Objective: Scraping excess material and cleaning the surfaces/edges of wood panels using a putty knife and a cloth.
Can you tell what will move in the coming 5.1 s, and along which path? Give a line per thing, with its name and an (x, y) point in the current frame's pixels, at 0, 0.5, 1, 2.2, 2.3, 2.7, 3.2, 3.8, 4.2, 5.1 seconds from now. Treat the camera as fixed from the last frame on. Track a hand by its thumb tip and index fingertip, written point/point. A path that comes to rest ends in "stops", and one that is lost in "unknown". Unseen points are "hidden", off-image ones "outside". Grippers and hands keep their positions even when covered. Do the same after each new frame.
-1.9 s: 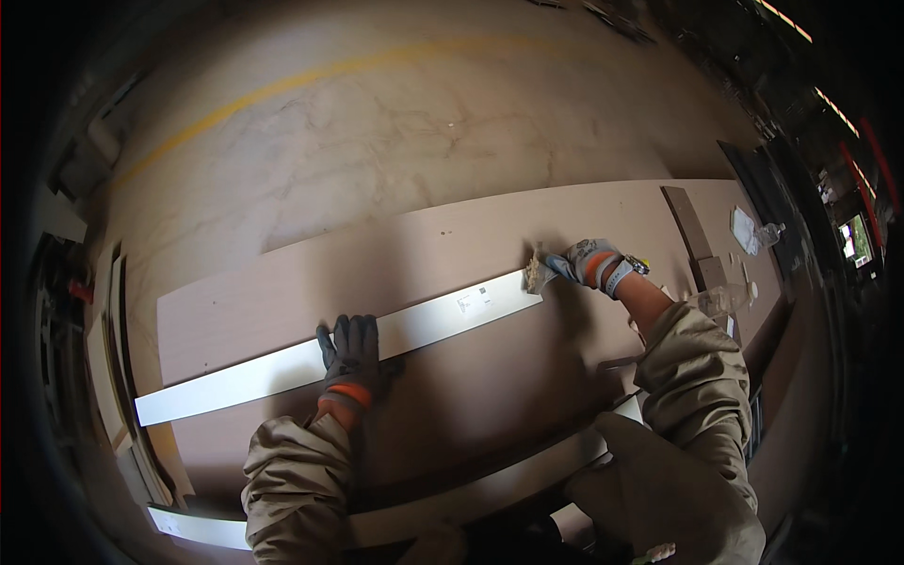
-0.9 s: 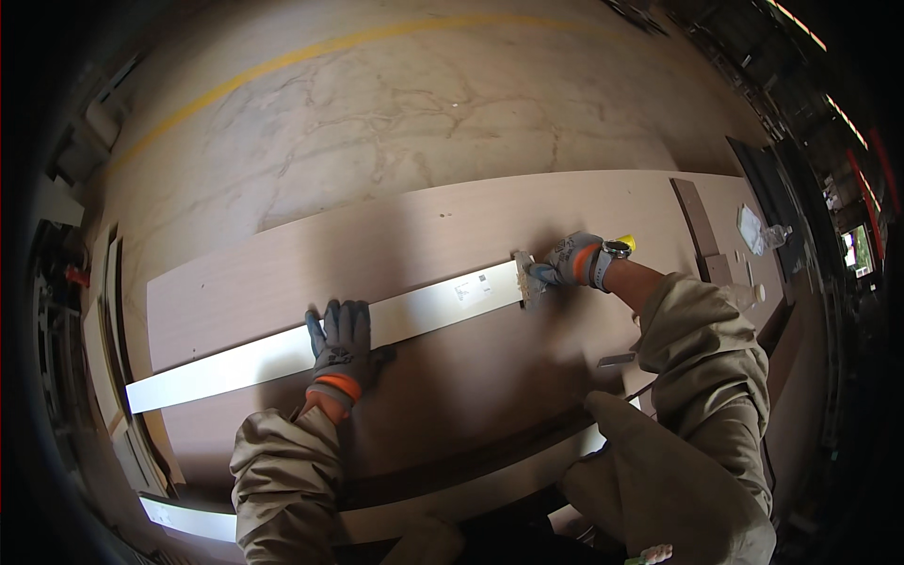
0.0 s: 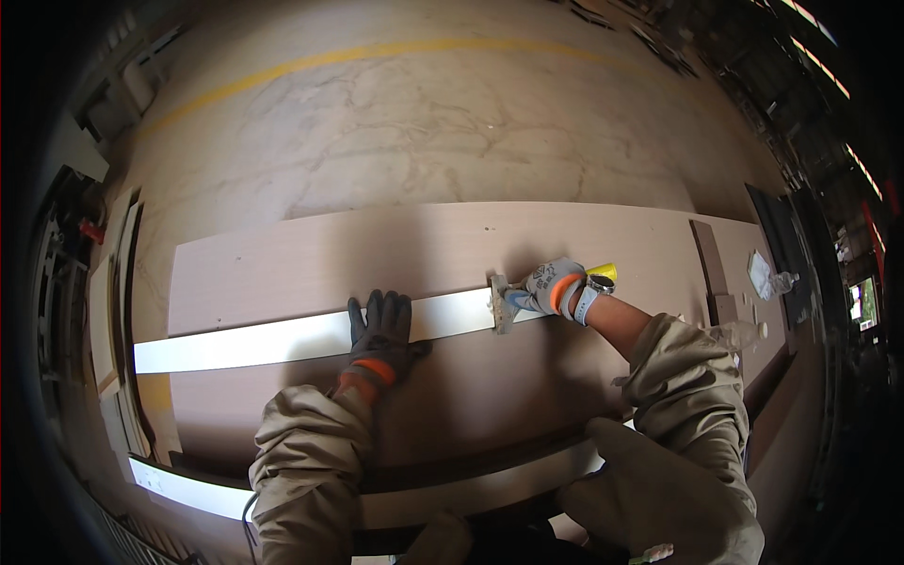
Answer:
long white wood strip: (346, 332) (328, 332) (293, 338) (186, 343) (186, 343) (197, 355) (277, 345) (299, 322) (328, 305) (382, 349)
putty knife with yellow handle: (544, 291) (503, 297) (395, 316) (177, 346) (172, 347) (220, 318) (480, 521) (536, 530) (631, 477) (580, 355)
left hand: (427, 344)/(402, 296) (370, 316)/(345, 284) (278, 346)/(243, 319) (133, 348)/(154, 364) (130, 350)/(152, 369) (181, 365)/(175, 340) (265, 375)/(262, 316) (246, 336)/(245, 310) (343, 316)/(337, 281) (358, 360)/(349, 323)
right hand: (515, 296)/(540, 295) (468, 304)/(496, 300) (354, 324)/(385, 314) (157, 353)/(175, 343) (150, 350)/(169, 341) (195, 305)/(229, 323) (475, 497)/(473, 505) (542, 514)/(525, 517) (628, 461)/(619, 475) (564, 332)/(571, 343)

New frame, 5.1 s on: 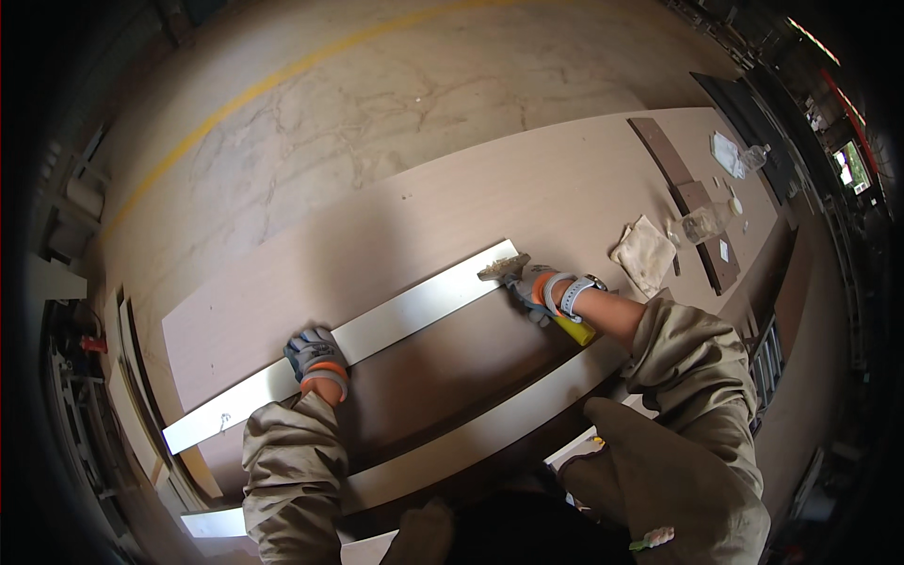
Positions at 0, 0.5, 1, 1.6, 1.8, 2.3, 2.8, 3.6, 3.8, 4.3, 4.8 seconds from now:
long white wood strip: (342, 346) (342, 339) (341, 331) (341, 332) (338, 334) (350, 328) (351, 329) (331, 341) stops
putty knife with yellow handle: (534, 292) (528, 287) (529, 286) (519, 260) (524, 248) (550, 223) (546, 222) (444, 274) (453, 262) (503, 234) (498, 237)
left hand: (333, 363)/(314, 332) (329, 347)/(316, 325) (326, 342)/(311, 320) (321, 339)/(311, 324) (322, 338)/(312, 322) (316, 339)/(307, 328) (316, 343)/(305, 333) (320, 340)/(309, 329) stops
right hand: (506, 275)/(524, 283) (503, 271)/(518, 290) (503, 270)/(516, 288) (496, 253)/(507, 266) (508, 246)/(522, 255) (520, 230)/(539, 227) (518, 234)/(536, 227) (410, 292)/(434, 280) (423, 278)/(445, 265) (466, 249)/(490, 240) (463, 253)/(486, 245)

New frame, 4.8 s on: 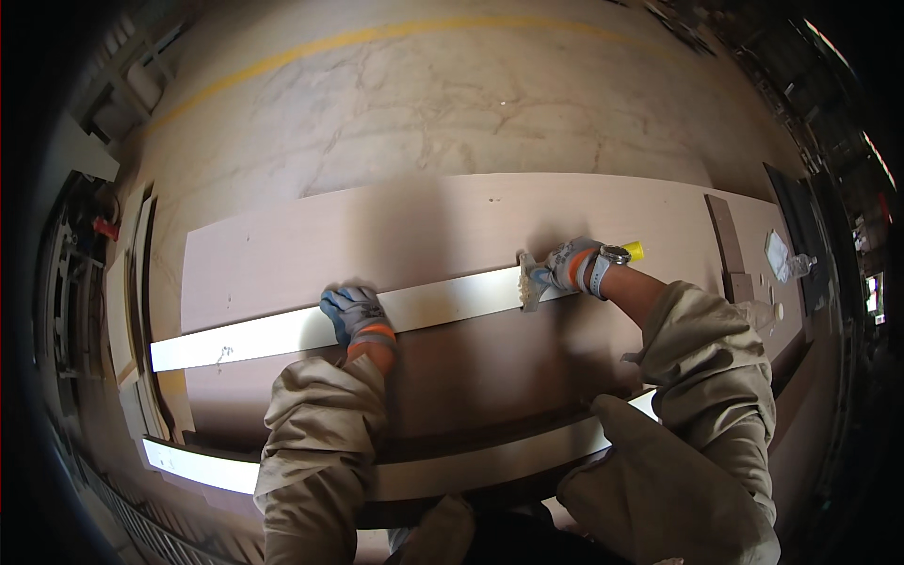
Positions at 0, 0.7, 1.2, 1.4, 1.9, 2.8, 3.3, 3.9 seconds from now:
long white wood strip: (373, 315) (374, 313) (370, 314) (368, 316) (368, 316) (308, 328) (321, 324) (310, 326)
putty knife with yellow handle: (571, 270) (553, 271) (525, 277) (518, 278) (481, 289) (392, 306) (351, 313) (344, 323)
left hand: (361, 308)/(355, 292) (365, 305)/(356, 291) (371, 304)/(362, 290) (370, 306)/(361, 290) (378, 300)/(366, 285) (221, 345)/(197, 313) (190, 345)/(186, 343) (202, 349)/(200, 337)
right hand: (534, 274)/(555, 273) (515, 280)/(536, 274) (489, 288)/(508, 279) (482, 286)/(500, 281) (442, 297)/(465, 290) (351, 312)/(384, 303) (314, 320)/(347, 313) (305, 331)/(341, 323)

